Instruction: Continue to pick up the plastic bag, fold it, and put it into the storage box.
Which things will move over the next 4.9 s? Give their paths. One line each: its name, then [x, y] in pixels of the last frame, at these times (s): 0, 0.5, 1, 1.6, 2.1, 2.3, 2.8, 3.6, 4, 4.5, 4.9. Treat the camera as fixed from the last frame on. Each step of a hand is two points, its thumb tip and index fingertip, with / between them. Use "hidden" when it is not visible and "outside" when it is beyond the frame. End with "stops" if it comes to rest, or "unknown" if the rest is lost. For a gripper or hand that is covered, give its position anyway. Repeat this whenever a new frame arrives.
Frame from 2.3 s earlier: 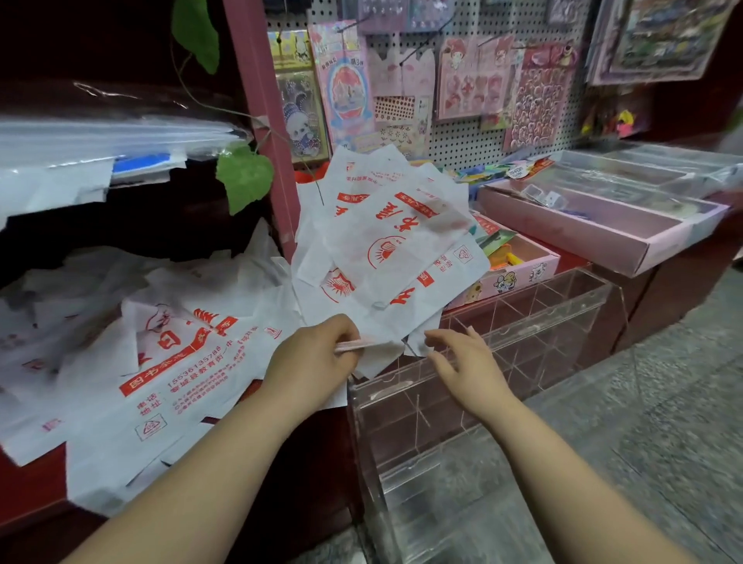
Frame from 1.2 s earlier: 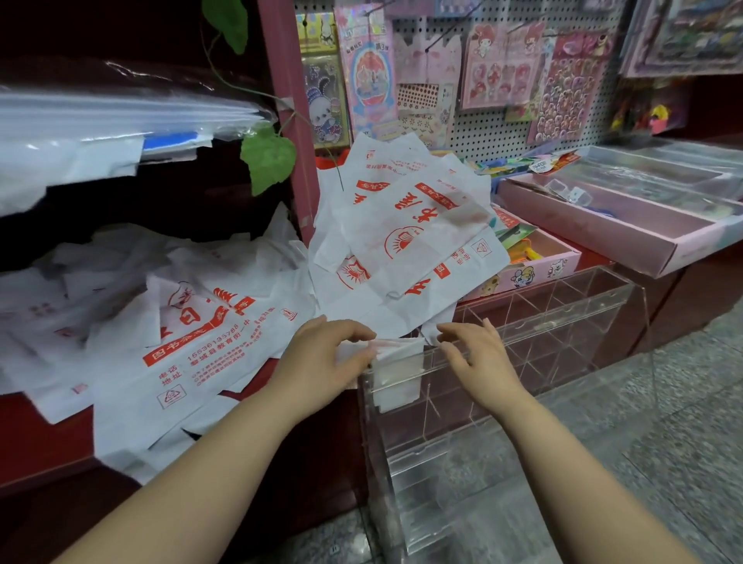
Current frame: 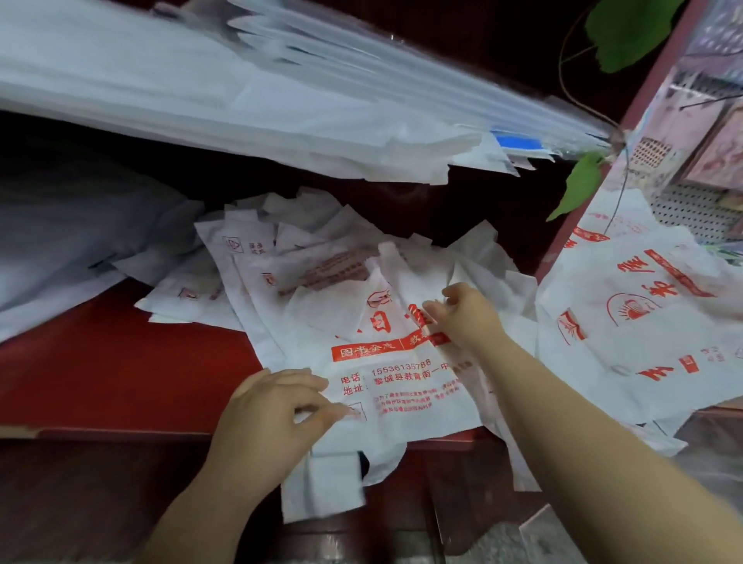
white plastic bag with red print: [389, 349] [381, 347] [392, 348] [575, 440] [577, 491] [544, 477] [542, 491] [632, 497] [639, 519] [591, 489] [550, 462]
left hand: [346, 411]/[342, 403] [335, 406]/[335, 400] [332, 378]/[328, 354] [459, 445]/[403, 339] [483, 463]/[489, 405] [458, 447]/[481, 440] [394, 426]/[407, 455] [407, 357]/[441, 361] [397, 365]/[457, 365] [438, 348]/[455, 363] [415, 330]/[424, 326]
right hand: [420, 298]/[440, 288] [409, 314]/[418, 317] [428, 299]/[428, 286] outside/[637, 350] [641, 383]/[629, 373] [627, 397]/[609, 389] [687, 447]/[670, 451] outside outside outside outside

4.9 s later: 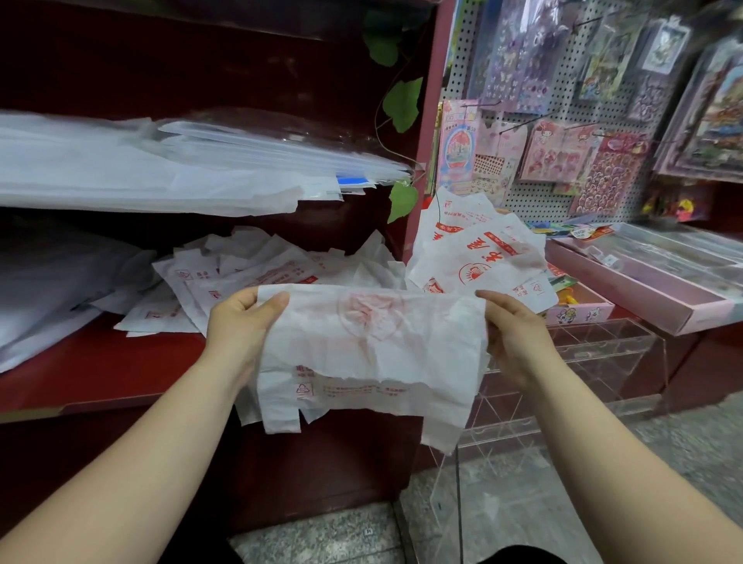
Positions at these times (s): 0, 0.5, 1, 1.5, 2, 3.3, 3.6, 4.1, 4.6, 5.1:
white plastic bag with red print: [371, 349] [358, 356] [341, 349] [320, 343] [301, 357] [294, 335] [297, 343] [303, 338] [299, 339] [317, 334]
left hand: [285, 291]/[288, 287] [276, 300]/[280, 292] [249, 277]/[250, 290] [235, 272]/[234, 295] [236, 298]/[228, 293] [241, 384]/[248, 371] [234, 393]/[259, 368] [231, 359]/[240, 360] [226, 320]/[224, 353] [296, 329]/[302, 307]
right hand: [475, 299]/[466, 293] [441, 294]/[440, 324] [419, 328]/[417, 334] [393, 276]/[397, 297] [275, 304]/[283, 290] [354, 355]/[352, 357] [362, 363]/[356, 354] [367, 332]/[368, 341] [374, 322]/[378, 337] [378, 320]/[382, 334]

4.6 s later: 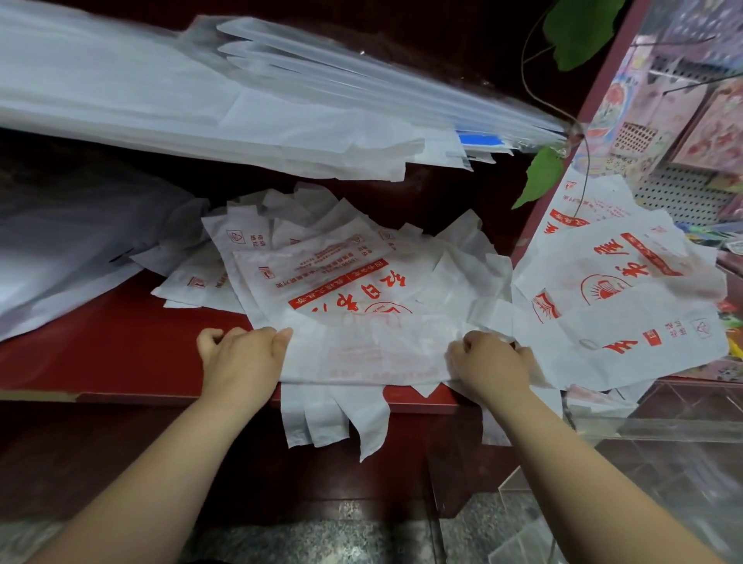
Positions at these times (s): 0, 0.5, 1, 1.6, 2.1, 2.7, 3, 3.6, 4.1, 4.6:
white plastic bag with red print: [369, 349] [392, 346] [398, 343] [396, 344] [363, 335] [326, 346] [344, 363] [363, 357] [364, 340] [375, 339]
left hand: [282, 312]/[275, 353] [379, 353]/[377, 307] [366, 342]/[368, 307] [382, 349]/[369, 303] [299, 342]/[329, 326] [311, 417]/[312, 414] [366, 434]/[369, 437] [327, 382]/[343, 348] [340, 322]/[325, 329] [363, 361]/[364, 327]
right hand: [466, 339]/[472, 363] [470, 336]/[470, 353] [444, 332]/[453, 317] [425, 343]/[428, 316] [408, 369]/[418, 382] [353, 395]/[352, 388] [375, 420]/[367, 389] [392, 374]/[397, 402] [404, 333]/[411, 354] [413, 334]/[421, 354]

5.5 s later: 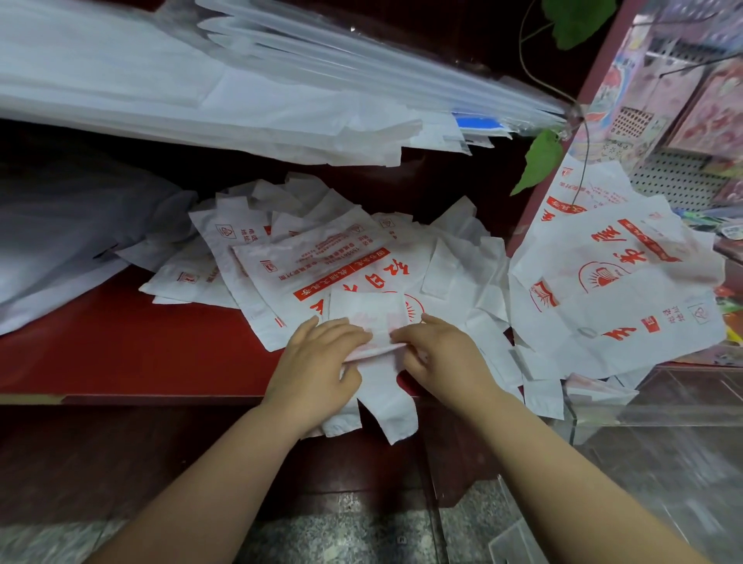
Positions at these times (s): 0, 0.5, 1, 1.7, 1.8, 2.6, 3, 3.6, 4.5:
white plastic bag with red print: [369, 327] [364, 349] [364, 349] [375, 357] [379, 352] [426, 319] [542, 332] [598, 339] [588, 382]
left hand: [359, 357]/[375, 327] [340, 341]/[320, 369] [328, 340]/[337, 292] [360, 340]/[357, 304] [370, 343]/[358, 304] [397, 297]/[390, 311] [516, 330]/[524, 341] [592, 322]/[606, 328] [571, 365]/[588, 345]
right hand: [404, 350]/[392, 356] [405, 351]/[417, 369] [410, 329]/[412, 318] [384, 364]/[378, 321] [402, 360]/[387, 321] [446, 335]/[440, 316] [581, 371]/[583, 367] [616, 389]/[602, 350] [629, 404]/[651, 365]

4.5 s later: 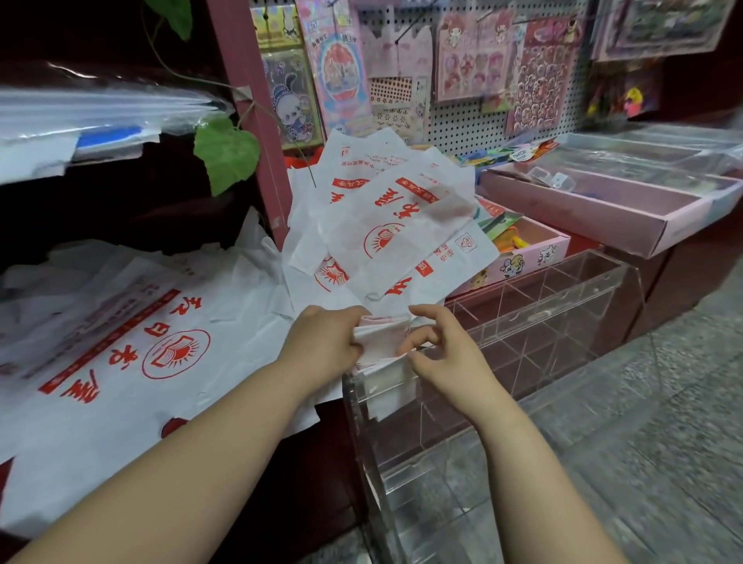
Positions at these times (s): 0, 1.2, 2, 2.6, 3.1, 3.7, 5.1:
white plastic bag with red print: [382, 343] [359, 353] [359, 353] [359, 353] [359, 353] [359, 353] hidden
white plastic bag with red print: [134, 347] [134, 347] [102, 357] [92, 395] [150, 418] [148, 435] [245, 401]
left hand: [356, 334]/[374, 307] [140, 432]/[137, 402] [50, 457]/[82, 462] [110, 477]/[148, 464] [23, 521]/[53, 428] [2, 544]/[58, 549] [67, 395]/[70, 398]
right hand: [409, 351]/[403, 308] [354, 352]/[337, 354] [190, 368]/[190, 370] [114, 440]/[100, 459] [227, 423]/[233, 399] [239, 446]/[233, 426] [327, 321]/[316, 332]

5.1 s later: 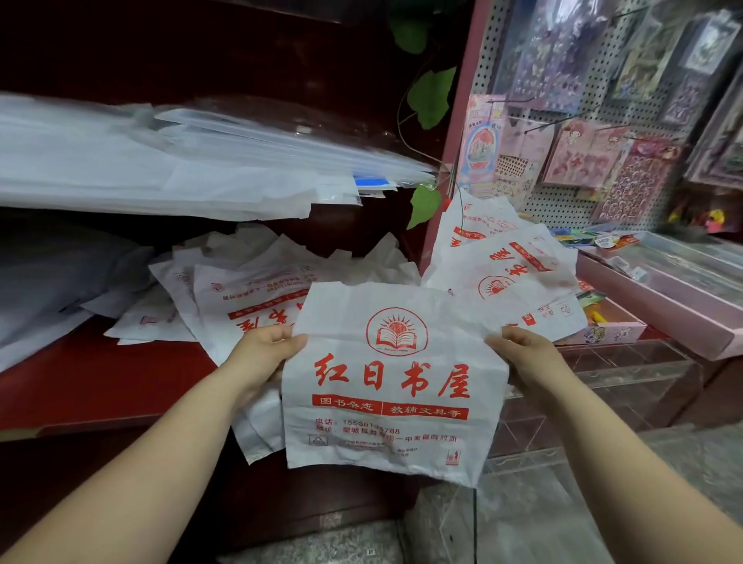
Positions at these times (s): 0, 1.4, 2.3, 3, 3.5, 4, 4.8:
white plastic bag with red print: [392, 378] [391, 372] [395, 401] [359, 377] [315, 353] [308, 349] [315, 353]
left hand: [307, 339]/[314, 341] [318, 307]/[320, 300] [365, 292]/[362, 315] [272, 291]/[276, 307] [254, 287]/[248, 280] [270, 407]/[267, 385] [236, 388]/[250, 378]
right hand: [482, 339]/[476, 344] [509, 345]/[496, 346] [391, 344]/[394, 355] [454, 330]/[457, 343] [403, 302]/[400, 310] [352, 399]/[353, 357] [395, 379]/[392, 376]

